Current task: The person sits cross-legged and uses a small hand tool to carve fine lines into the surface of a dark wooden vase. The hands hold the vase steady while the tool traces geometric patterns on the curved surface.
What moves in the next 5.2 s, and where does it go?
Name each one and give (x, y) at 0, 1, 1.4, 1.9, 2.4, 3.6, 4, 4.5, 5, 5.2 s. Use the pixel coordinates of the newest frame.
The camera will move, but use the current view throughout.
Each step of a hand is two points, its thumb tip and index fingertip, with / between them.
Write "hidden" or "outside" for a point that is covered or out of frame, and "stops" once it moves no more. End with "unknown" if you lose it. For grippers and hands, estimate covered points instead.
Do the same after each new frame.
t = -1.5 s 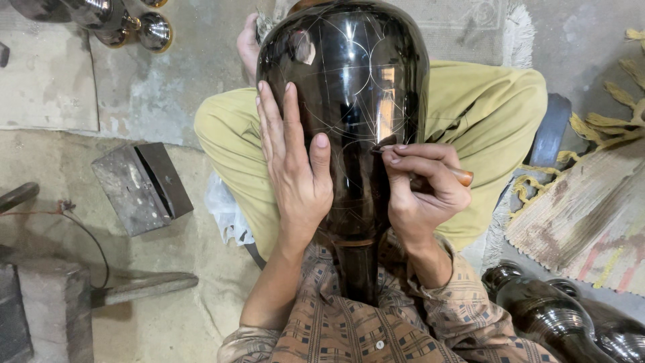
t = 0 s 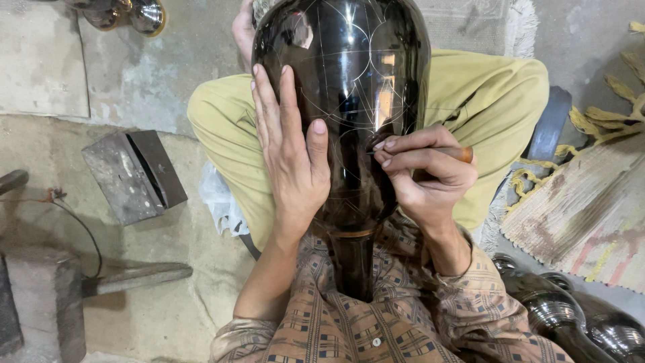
small carving tool with orange handle: (425, 153) (426, 155) (426, 157) (429, 163) (433, 165) (437, 103) (437, 106) (440, 114) (441, 131) (440, 141)
right hand: (383, 152)/(388, 160) (389, 159)/(389, 167) (389, 162)/(392, 170) (392, 169)/(395, 178) (398, 171)/(402, 182) (399, 121)/(400, 127) (401, 124)/(400, 131) (398, 128)/(403, 135) (397, 136)/(405, 146) (398, 140)/(406, 150)

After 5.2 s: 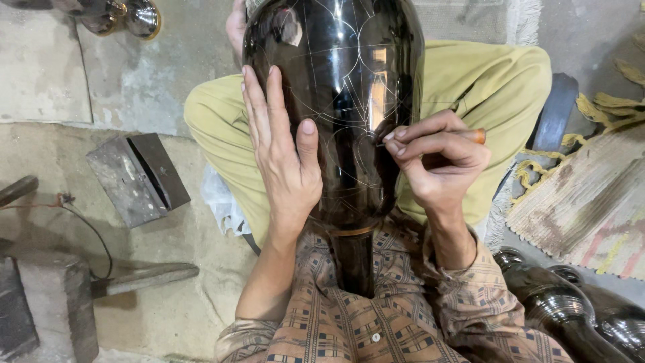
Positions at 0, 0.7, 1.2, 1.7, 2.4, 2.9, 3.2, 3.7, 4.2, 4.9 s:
small carving tool with orange handle: (435, 139) (435, 152) (435, 154) (431, 165) (431, 169) (428, 178) (427, 183) (425, 156) (428, 153) (429, 152)
right hand: (392, 140)/(401, 150) (393, 148)/(401, 156) (392, 147)/(400, 158) (390, 158)/(398, 170) (390, 159)/(398, 171) (387, 168)/(393, 181) (384, 175)/(390, 187) (381, 151)/(390, 145) (386, 142)/(400, 140) (386, 139)/(397, 139)

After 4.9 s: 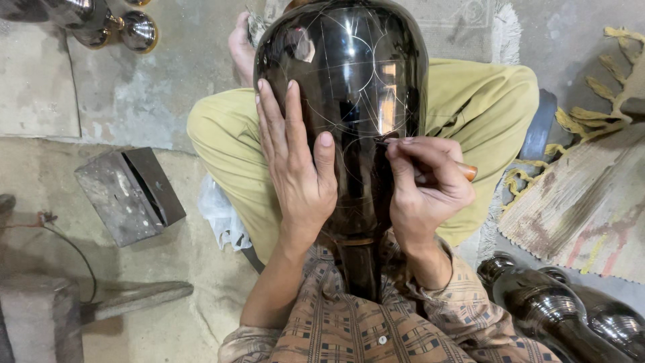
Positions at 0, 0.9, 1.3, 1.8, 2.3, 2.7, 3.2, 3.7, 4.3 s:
large glossy dark vase: (346, 129) (342, 129) (344, 129) (343, 129) (339, 128) (338, 127) (336, 127) stops
small carving tool with orange handle: (431, 157) (424, 158) (427, 159) (425, 157) (420, 157) (414, 157) (412, 156) (409, 155) (404, 156)
right hand: (390, 146)/(401, 146) (382, 147)/(388, 148) (384, 145)/(393, 148) (380, 146)/(388, 147) (375, 145)/(382, 146) (371, 147)/(376, 147) (368, 146)/(372, 148) (366, 145)/(370, 147) (363, 150)/(364, 153)

